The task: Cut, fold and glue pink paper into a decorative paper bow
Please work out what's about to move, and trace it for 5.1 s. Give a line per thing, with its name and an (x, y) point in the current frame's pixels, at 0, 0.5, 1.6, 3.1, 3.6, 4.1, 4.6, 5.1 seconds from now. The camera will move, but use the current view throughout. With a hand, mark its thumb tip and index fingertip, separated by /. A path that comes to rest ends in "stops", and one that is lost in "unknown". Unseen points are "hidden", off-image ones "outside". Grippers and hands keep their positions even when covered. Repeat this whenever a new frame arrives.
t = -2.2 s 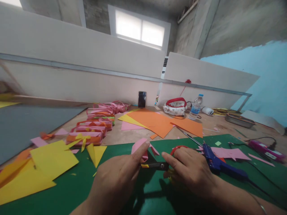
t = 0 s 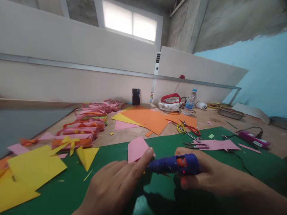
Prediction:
blue hot glue gun: (176, 165) (176, 166) (202, 142) (208, 150) stops
left hand: (135, 178)/(149, 155) (137, 177)/(151, 154) (132, 173)/(147, 152) (129, 161)/(133, 147) (130, 164)/(135, 165) (137, 170)/(139, 171) (131, 167)/(135, 171) (128, 159)/(129, 173)
right hand: (181, 187)/(183, 175) (181, 188)/(183, 174) (207, 148)/(204, 141) (142, 159)/(142, 164) (142, 160)/(145, 167) (144, 164)/(146, 165) (142, 159)/(143, 166) (140, 163)/(137, 162)

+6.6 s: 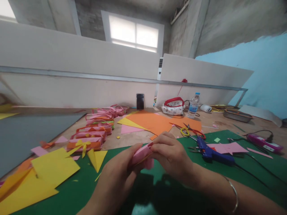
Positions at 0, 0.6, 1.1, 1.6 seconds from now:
folded pink paper with yellow stripe: (143, 158) (147, 163) (137, 157) (129, 149)
left hand: (141, 166)/(145, 149) (146, 165)/(153, 157) (142, 149)/(143, 145) (129, 140)/(137, 138)
right hand: (151, 151)/(149, 155) (154, 152)/(155, 154) (156, 182)/(167, 178) (154, 134)/(156, 135)

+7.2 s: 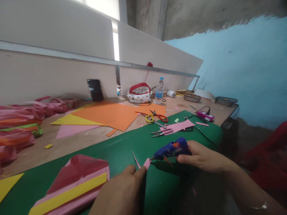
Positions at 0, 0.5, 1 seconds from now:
right hand: (176, 161)/(174, 161) (176, 161)/(175, 159) (175, 167)/(180, 163)

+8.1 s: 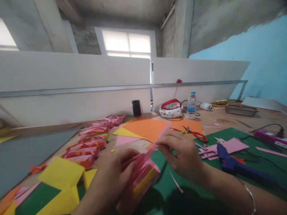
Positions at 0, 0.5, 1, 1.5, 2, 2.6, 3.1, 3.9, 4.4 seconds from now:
folded pink paper with yellow stripe: (143, 178) (134, 177) (138, 175) (141, 175) (145, 177) (150, 184) (140, 142) (138, 160) (137, 163)
long pink paper strip: (157, 143) (153, 130) (169, 125) (140, 135) (137, 143) (132, 132) (128, 125) (125, 138) (116, 142)
left hand: (139, 161)/(144, 161) (134, 158)/(140, 160) (138, 160)/(136, 173) (144, 166)/(137, 177) (136, 168)/(140, 160) (139, 177)/(149, 167) (122, 135)/(111, 127) (130, 151)/(129, 143) (127, 148)/(128, 147)
right hand: (157, 146)/(155, 150) (145, 169)/(145, 168) (142, 179)/(136, 165) (147, 171)/(137, 161) (149, 167)/(144, 166) (150, 172)/(157, 178) (161, 138)/(158, 144) (145, 161)/(146, 169) (145, 163)/(143, 168)

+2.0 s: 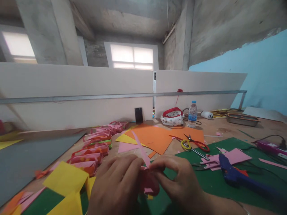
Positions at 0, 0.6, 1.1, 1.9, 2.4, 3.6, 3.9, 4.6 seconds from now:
folded pink paper with yellow stripe: (149, 182) (154, 190) (144, 148) (141, 167) (141, 170) hidden hidden outside
long pink paper strip: (142, 149) (137, 139) (133, 132) (130, 144) (121, 148) hidden hidden (140, 176)
small orange paper sheet: (189, 136) (189, 136) (189, 136) (189, 136) (189, 136) (189, 136) (189, 136) (161, 140)
left hand: (140, 173)/(144, 166) (144, 183)/(153, 173) (129, 141)/(118, 134) (134, 157)/(133, 150) (132, 154)/(131, 153) unknown
right hand: (152, 173)/(148, 172) (154, 179)/(160, 186) (164, 146)/(160, 151) (148, 168)/(149, 176) (148, 170)/(146, 175) (200, 140)/(199, 139) (187, 142)/(188, 140) (197, 148)/(189, 142)

